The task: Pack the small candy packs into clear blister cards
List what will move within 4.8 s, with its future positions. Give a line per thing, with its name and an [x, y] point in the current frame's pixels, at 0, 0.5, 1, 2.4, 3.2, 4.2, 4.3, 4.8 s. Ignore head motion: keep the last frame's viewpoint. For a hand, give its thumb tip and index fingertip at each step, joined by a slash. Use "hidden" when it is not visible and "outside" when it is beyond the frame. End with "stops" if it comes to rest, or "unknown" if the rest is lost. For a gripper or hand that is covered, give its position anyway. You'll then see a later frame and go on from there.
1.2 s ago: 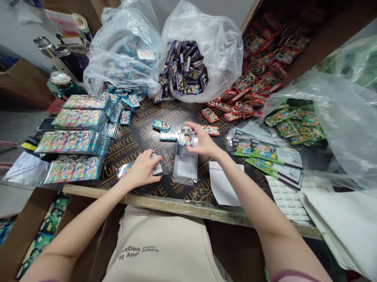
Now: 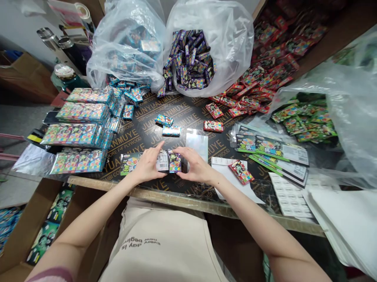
clear sleeve with printed card: [144, 162] [149, 163] [150, 162] [143, 168] [145, 166] [143, 165] [147, 164] [164, 161]
red candy pack: [213, 126] [213, 126] [213, 126] [186, 151] [182, 155] [186, 156] [186, 156] [199, 164]
left hand: [164, 172]/[164, 142] [167, 175]/[172, 144] [167, 174]/[169, 142] [159, 178]/[166, 167] [162, 176]/[170, 151] [164, 172]/[165, 159] [166, 173]/[172, 149] [180, 172]/[187, 141]
right hand: [178, 172]/[171, 152] [182, 174]/[173, 150] [177, 175]/[179, 144] [186, 160]/[183, 140] [169, 169]/[167, 168] [186, 167]/[186, 147] [186, 167]/[187, 146] [196, 176]/[190, 153]

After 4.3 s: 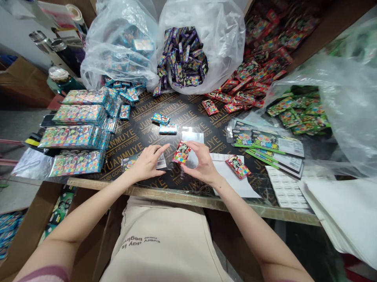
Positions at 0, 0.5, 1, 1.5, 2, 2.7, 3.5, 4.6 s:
clear sleeve with printed card: [144, 163] [161, 159] [169, 157] [153, 158] [146, 163] [147, 169] [173, 172] [166, 178]
red candy pack: [181, 153] [199, 160] [198, 156] [177, 154] hidden hidden hidden hidden
green candy pack: hidden hidden hidden [268, 108] [198, 157] [182, 166] [180, 145] hidden
left hand: [164, 170]/[169, 146] [178, 169]/[182, 138] [183, 164]/[193, 143] [170, 163]/[173, 152] [168, 169]/[168, 158] [161, 178]/[166, 149] [175, 154]/[160, 134] [167, 157]/[165, 154]
right hand: [183, 164]/[183, 143] [193, 172]/[187, 150] [227, 131]/[228, 119] [275, 104]/[275, 96] [197, 156]/[196, 140] [183, 176]/[180, 156] [185, 140]/[195, 128] [178, 158]/[178, 153]

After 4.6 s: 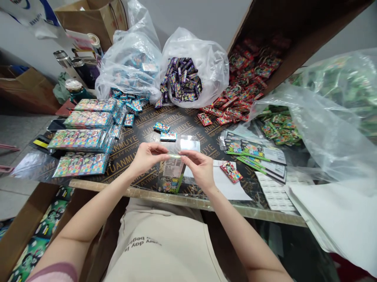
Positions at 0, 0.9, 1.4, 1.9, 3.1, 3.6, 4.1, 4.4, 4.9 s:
clear sleeve with printed card: [171, 174] [183, 177] [174, 174] [171, 178] [169, 164] [161, 175] [155, 173] [153, 172] [151, 174]
left hand: [172, 155]/[170, 153] [174, 161]/[177, 164] [170, 159]/[170, 162] [176, 161]/[169, 164] [162, 149]/[162, 146] [166, 159]/[168, 156] [162, 158]/[162, 160] [160, 165]/[159, 168] [160, 161]/[159, 163]
right hand: [181, 156]/[181, 153] [215, 160]/[213, 162] [190, 153]/[192, 157] [167, 158]/[175, 159] [212, 153]/[213, 155] [173, 158]/[183, 149] [175, 159]/[184, 154] [175, 170]/[176, 165] [163, 159]/[168, 163]

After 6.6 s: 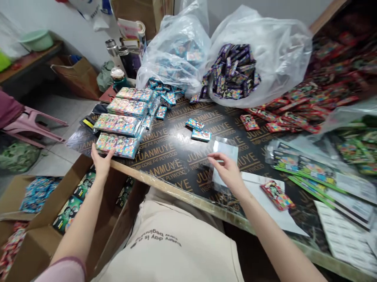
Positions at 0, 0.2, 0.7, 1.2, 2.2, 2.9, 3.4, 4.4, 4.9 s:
clear plastic sleeve: [225, 161] [225, 161] [225, 161] [229, 166] [228, 152] [213, 181] [212, 174] [223, 166] [227, 177]
green and black printed card: hidden hidden hidden hidden [221, 138] [210, 173] [210, 172] [214, 160] [221, 174]
left hand: [117, 149]/[96, 143] [115, 146]/[95, 142] [111, 145]/[99, 144] [158, 154]/[150, 138] unknown
right hand: [210, 159]/[208, 157] [177, 161]/[175, 151] [130, 169]/[134, 147] [220, 158]/[228, 144] [228, 161]/[206, 152] [220, 172]/[218, 154] [219, 162]/[214, 155] [213, 170]/[211, 164] [229, 160]/[229, 158]

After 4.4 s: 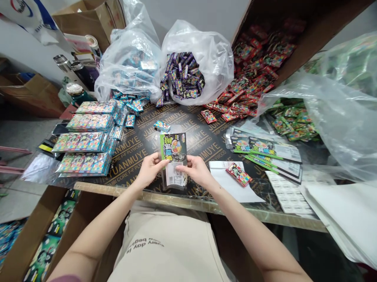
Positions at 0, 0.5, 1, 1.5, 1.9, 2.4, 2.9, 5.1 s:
clear plastic sleeve: [176, 163] [180, 172] [177, 178] [175, 181] [174, 181] [152, 168] [149, 171] [162, 157]
green and black printed card: [174, 158] [181, 170] [178, 178] [176, 181] [175, 181] [152, 168] [149, 172] [162, 159]
blue candy pack: [166, 137] [166, 137] [166, 137] [166, 137] [166, 137] [167, 138] [164, 160] hidden
left hand: [171, 161]/[170, 159] [179, 166]/[180, 157] [173, 162]/[175, 161] [172, 169]/[172, 165] [172, 172]/[171, 174] [133, 156]/[131, 155] [168, 162]/[166, 152] unknown
right hand: [175, 168]/[175, 162] [184, 156]/[186, 154] [189, 161]/[185, 161] [185, 169]/[184, 166] [190, 178]/[183, 172] [171, 142]/[171, 127] [170, 171]/[165, 149] [184, 89]/[188, 87]

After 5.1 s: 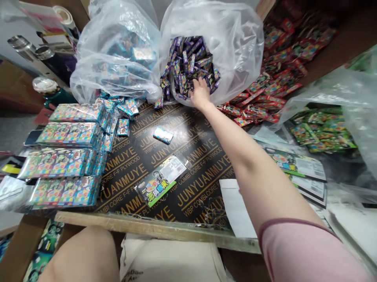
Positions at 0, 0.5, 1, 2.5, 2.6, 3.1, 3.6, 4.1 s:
clear plastic sleeve: [162, 179] [162, 179] [162, 179] [157, 185] [152, 188] [143, 193] [146, 195] [151, 194]
green and black printed card: [162, 179] [162, 179] [162, 179] [157, 187] [152, 190] [143, 195] [146, 197] [150, 196]
purple candy pack: hidden [197, 88] [197, 157] [203, 175] [203, 171] [198, 171] [201, 169] [186, 198]
right hand: [188, 86]/[193, 84] [191, 89]/[192, 88] [198, 156]/[198, 145] [232, 260]/[228, 239] [210, 183]/[207, 167] [201, 176]/[198, 169] [206, 180]/[200, 156] [190, 211]/[179, 190]

